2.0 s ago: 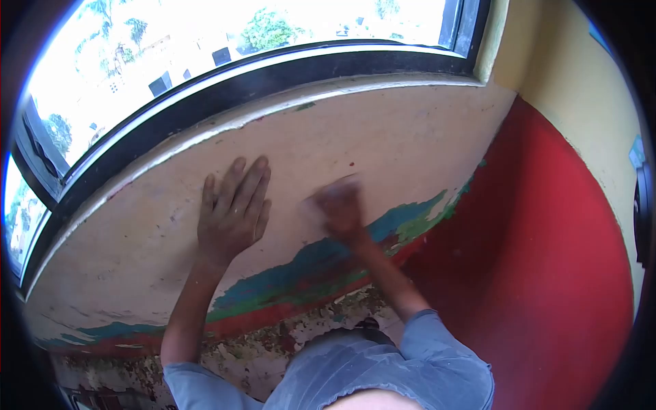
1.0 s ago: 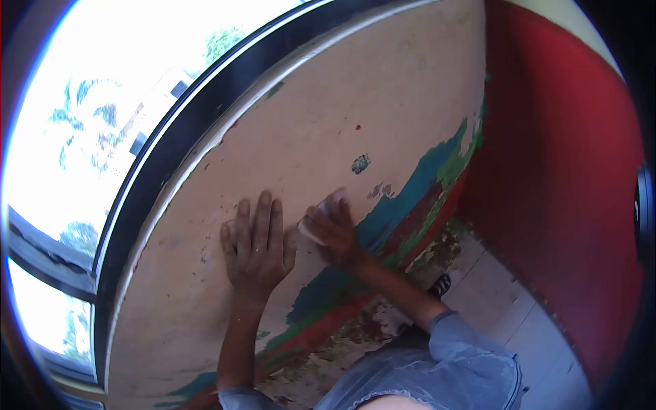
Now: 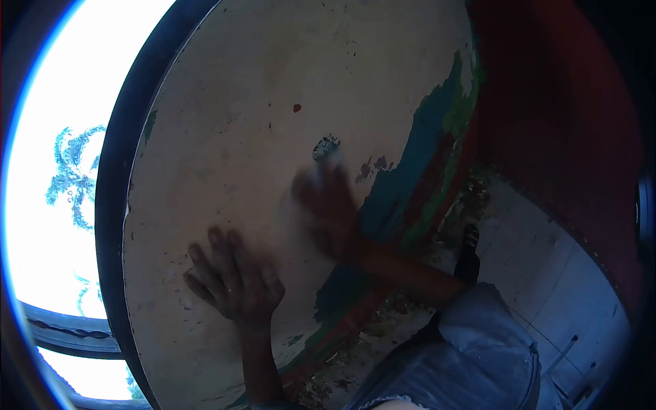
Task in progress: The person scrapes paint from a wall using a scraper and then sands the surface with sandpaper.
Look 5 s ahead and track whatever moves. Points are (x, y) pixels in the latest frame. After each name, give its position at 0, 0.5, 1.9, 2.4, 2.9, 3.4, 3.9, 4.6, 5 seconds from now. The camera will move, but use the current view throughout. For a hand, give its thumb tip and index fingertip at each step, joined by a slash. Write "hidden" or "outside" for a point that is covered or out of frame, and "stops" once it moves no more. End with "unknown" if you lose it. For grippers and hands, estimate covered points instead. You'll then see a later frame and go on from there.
folded piece of sandpaper: (316, 182) (331, 133) (325, 88) outside outside outside (383, 8) (315, 194) (370, 171)
left hand: (259, 262)/(227, 230) (269, 244)/(234, 208) (258, 218)/(223, 192) (265, 183)/(216, 158) (279, 132)/(210, 108) (287, 133)/(212, 113) (287, 144)/(224, 120) (363, 196)/(300, 188) (329, 191)/(334, 163)
right hand: (328, 145)/(322, 111) (326, 165)/(305, 148) (339, 129)/(309, 115) outside outside (287, 69)/(254, 50) (374, 11)/outside (360, 197)/(327, 199) (362, 150)/(353, 156)

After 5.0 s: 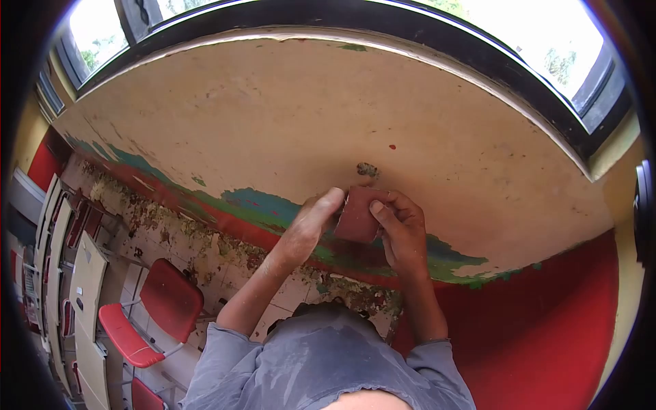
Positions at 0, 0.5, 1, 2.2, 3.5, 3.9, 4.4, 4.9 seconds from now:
folded piece of sandpaper: (360, 213) (272, 176) (305, 169) (311, 158) (374, 165) (357, 152) (513, 200) (332, 99)
left hand: (338, 191)/(360, 184) (282, 174)/(278, 154) (330, 164)/(303, 150) (364, 171)/(351, 157) (419, 196)/(422, 178) (401, 183)/(402, 154) (502, 205)/(518, 190) (347, 130)/(348, 98)
right hand: (374, 204)/(368, 198) (456, 211)/(485, 181) (459, 164)/(463, 145) (512, 208)/(519, 193) (526, 215)/(532, 202) (550, 219)/(561, 206) (548, 222)/(558, 209) (488, 185)/(500, 168)

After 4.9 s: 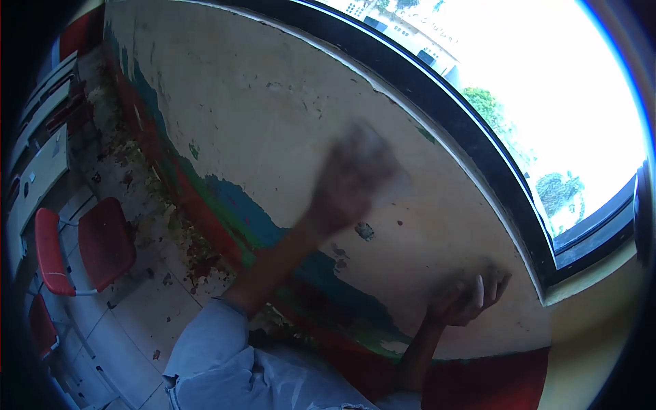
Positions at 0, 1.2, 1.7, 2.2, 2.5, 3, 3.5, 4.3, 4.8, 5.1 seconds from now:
folded piece of sandpaper: (377, 159) (252, 78) (325, 97) (292, 36) (239, 28) (343, 120) (281, 53) (449, 179) (440, 196) (451, 263)
left hand: (375, 191)/(391, 166) (264, 94)/(266, 73) (335, 135)/(350, 112) (299, 59)/(300, 35) (278, 53)/(280, 30) (336, 136)/(351, 113) (327, 96)/(328, 64) (423, 174)/(438, 152) (428, 200)/(446, 183) (435, 274)/(456, 262)
right hand: (465, 284)/(479, 274) (441, 232)/(460, 221) (440, 227)/(464, 218) (434, 199)/(461, 187) (433, 199)/(455, 186) (433, 200)/(454, 192) (433, 231)/(450, 207) (475, 292)/(503, 268) (483, 325)/(516, 312) (488, 321)/(522, 305)

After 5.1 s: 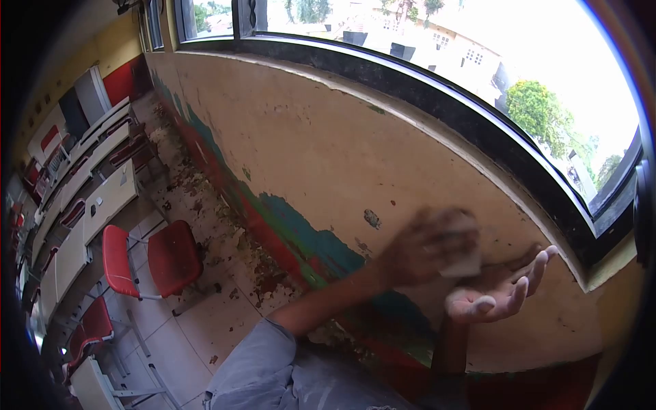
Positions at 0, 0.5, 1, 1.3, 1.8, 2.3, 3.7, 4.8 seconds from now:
folded piece of sandpaper: (460, 244) (376, 145) (437, 231) (300, 139) (264, 138) (238, 137) (249, 171) (248, 187)
left hand: (443, 257)/(464, 242) (401, 176)/(395, 137) (425, 225)/(441, 200) (321, 160)/(307, 133) (267, 145)/(263, 128) (266, 144)/(259, 131) (264, 175)/(257, 167) (264, 186)/(259, 180)
right hand: (491, 305)/(531, 279) (514, 298)/(542, 286) (506, 278)/(527, 264) (396, 204)/(415, 182) (333, 153)/(347, 138) (327, 154)/(343, 135) (288, 155)/(291, 144) (287, 159)/(294, 148)

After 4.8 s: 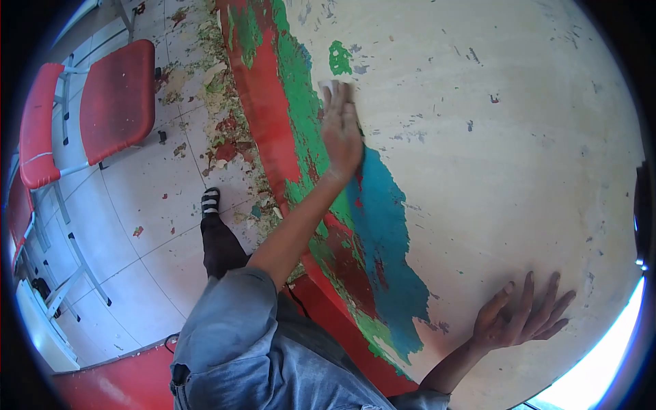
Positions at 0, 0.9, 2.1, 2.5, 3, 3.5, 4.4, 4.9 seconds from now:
folded piece of sandpaper: (334, 94) (404, 177) (341, 26) (345, 51) (334, 48) (347, 52) (349, 70) outside
left hand: (371, 123)/(366, 100) (397, 195)/(414, 175) (360, 44)/(357, 21) (362, 73)/(362, 53) (344, 57)/(341, 38) (353, 60)/(344, 38) (357, 91)/(363, 68) outside
right hand: (515, 286)/(530, 274) (516, 279)/(527, 267) (519, 281)/(527, 269) (519, 279)/(527, 268) (519, 277)/(527, 266) (517, 274)/(530, 262) (394, 113)/(390, 84) (396, 114)/(392, 87)

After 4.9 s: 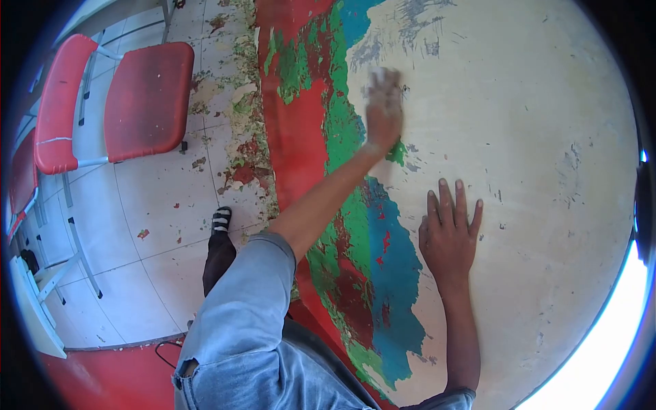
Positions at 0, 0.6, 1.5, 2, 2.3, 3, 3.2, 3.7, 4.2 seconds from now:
folded piece of sandpaper: (383, 84) (390, 87) (433, 88) (372, 102) (372, 131) (472, 186) (530, 230) (522, 225) (481, 113)
left hand: (397, 92)/(395, 72) (399, 101)/(404, 84) (429, 110)/(440, 85) (391, 115)/(388, 95) (385, 138)/(384, 117) (464, 206)/(480, 186) (515, 250)/(537, 242) (505, 235)/(526, 235) (477, 140)/(486, 118)
right hand: (435, 218)/(437, 196) (433, 217)/(435, 199) (424, 222)/(428, 203) (424, 228)/(426, 208) (420, 246)/(423, 227) (431, 310)/(439, 293) (435, 328)/(446, 313) (500, 325)/(531, 318) (419, 224)/(438, 193)

